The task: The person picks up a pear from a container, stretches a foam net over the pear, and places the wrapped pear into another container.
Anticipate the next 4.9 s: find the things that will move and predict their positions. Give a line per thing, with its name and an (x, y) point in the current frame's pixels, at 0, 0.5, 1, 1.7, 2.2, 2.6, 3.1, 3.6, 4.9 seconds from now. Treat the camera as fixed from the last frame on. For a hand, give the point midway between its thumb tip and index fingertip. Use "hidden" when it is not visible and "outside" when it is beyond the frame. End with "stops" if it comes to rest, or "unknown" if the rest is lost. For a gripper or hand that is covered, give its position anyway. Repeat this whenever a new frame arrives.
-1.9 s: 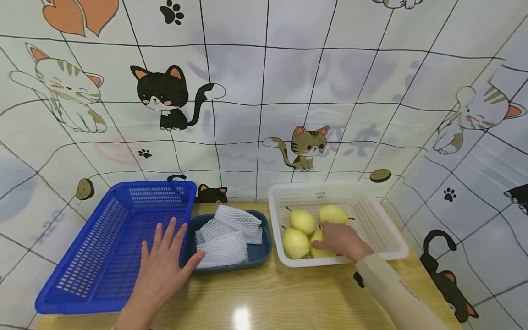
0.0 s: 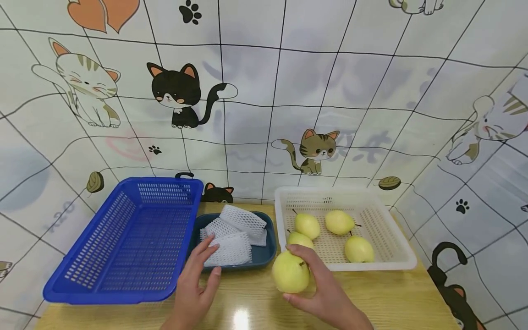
yellow pear: (290, 272) (264, 289) (257, 291) (257, 290) (259, 295) stops
white foam net sleeve: (228, 249) (228, 249) (228, 249) (228, 249) (228, 249) (231, 249) (240, 241) (259, 255) (258, 282)
left hand: (221, 255) (251, 285) (253, 290) (254, 291) (232, 243) (223, 247) (230, 236) (250, 246) (260, 269)
right hand: (289, 273) (263, 293) (258, 295) (267, 293) (288, 292) (295, 289) (303, 277) (305, 258) (280, 258)

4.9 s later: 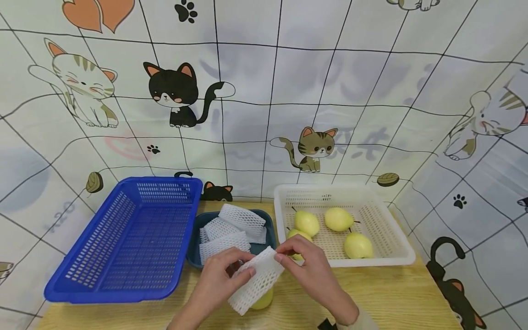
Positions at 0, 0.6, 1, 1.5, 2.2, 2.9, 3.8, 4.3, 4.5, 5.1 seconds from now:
white foam net sleeve: (257, 280) (250, 286) (252, 288) (261, 284) (257, 271) (260, 267) (258, 290) stops
left hand: (260, 266) (263, 248) (265, 258) (257, 253) (251, 251) (254, 255) (248, 278) stops
right hand: (279, 255) (278, 253) (271, 256) (272, 256) (280, 258) (277, 259) (273, 276) (272, 273) (272, 273) (276, 276)

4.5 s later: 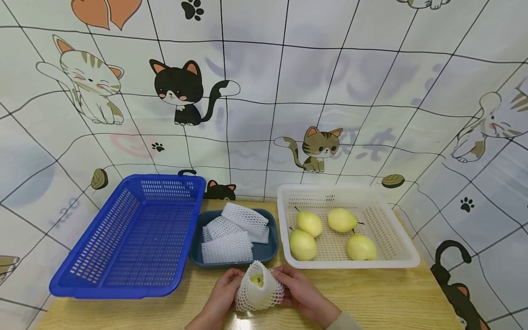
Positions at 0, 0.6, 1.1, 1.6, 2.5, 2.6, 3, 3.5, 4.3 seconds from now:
left hand: (248, 276) (247, 278) (248, 278) (249, 277) (249, 285) (250, 286) (252, 288) (251, 289) (260, 291)
right hand: (274, 273) (278, 276) (279, 283) (279, 284) (276, 281) (275, 282) (277, 285) (277, 286) (272, 294)

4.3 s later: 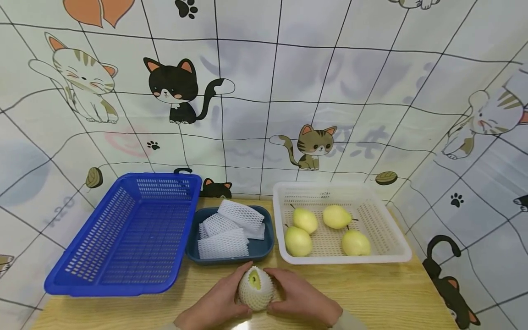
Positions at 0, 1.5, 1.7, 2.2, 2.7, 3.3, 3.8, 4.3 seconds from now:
yellow pear: (256, 289) (260, 271) (260, 270) (259, 268) (263, 269) (263, 267) (266, 264) (266, 261)
white foam net sleeve: (256, 290) (260, 269) (260, 268) (259, 266) (263, 268) (263, 265) (266, 263) (266, 260)
left hand: (256, 287) (256, 266) (256, 265) (254, 266) (253, 265) (259, 284) (258, 287) (253, 281)
right hand: (268, 289) (265, 285) (265, 287) (267, 280) (273, 261) (272, 259) (272, 256) (272, 252)

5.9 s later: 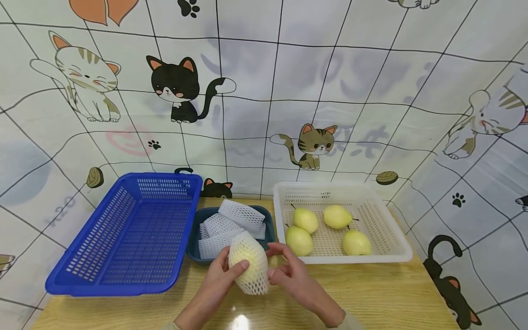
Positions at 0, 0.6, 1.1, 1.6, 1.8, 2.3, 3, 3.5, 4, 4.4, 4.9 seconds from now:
yellow pear: (248, 263) (227, 250) (182, 218) (160, 205) (161, 207) (166, 219) (160, 224) (152, 225) (138, 225) stops
white foam net sleeve: (248, 263) (227, 250) (182, 219) (159, 207) (160, 209) (166, 220) (160, 225) (151, 226) (137, 224) stops
left hand: (248, 253) (225, 238) (181, 207) (164, 197) (164, 200) (169, 210) (168, 209) (163, 198) (181, 192) (195, 207) (216, 234)
right hand: (272, 257) (301, 244) (316, 240) (318, 240) (317, 241) (318, 243) (318, 243) (318, 243) (319, 243) (324, 241) (339, 228)

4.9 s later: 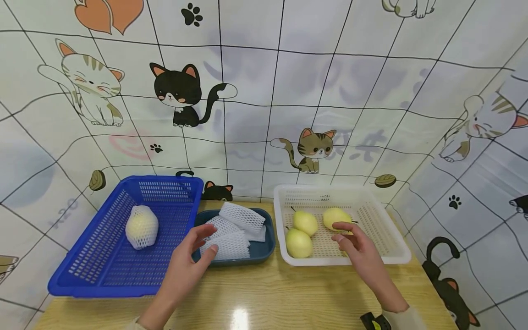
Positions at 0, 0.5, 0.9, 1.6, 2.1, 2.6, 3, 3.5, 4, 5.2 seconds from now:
yellow pear: (356, 245) (356, 245) (356, 245) (354, 245) (354, 245) (356, 244) (360, 236) (359, 225) (345, 232) (287, 279)
left hand: (218, 236) (227, 250) (226, 256) (224, 256) (223, 256) stops
right hand: (339, 230) (356, 220) (358, 223) (356, 236) (354, 241) (355, 242) (362, 232) (360, 222) (346, 225) (288, 278)

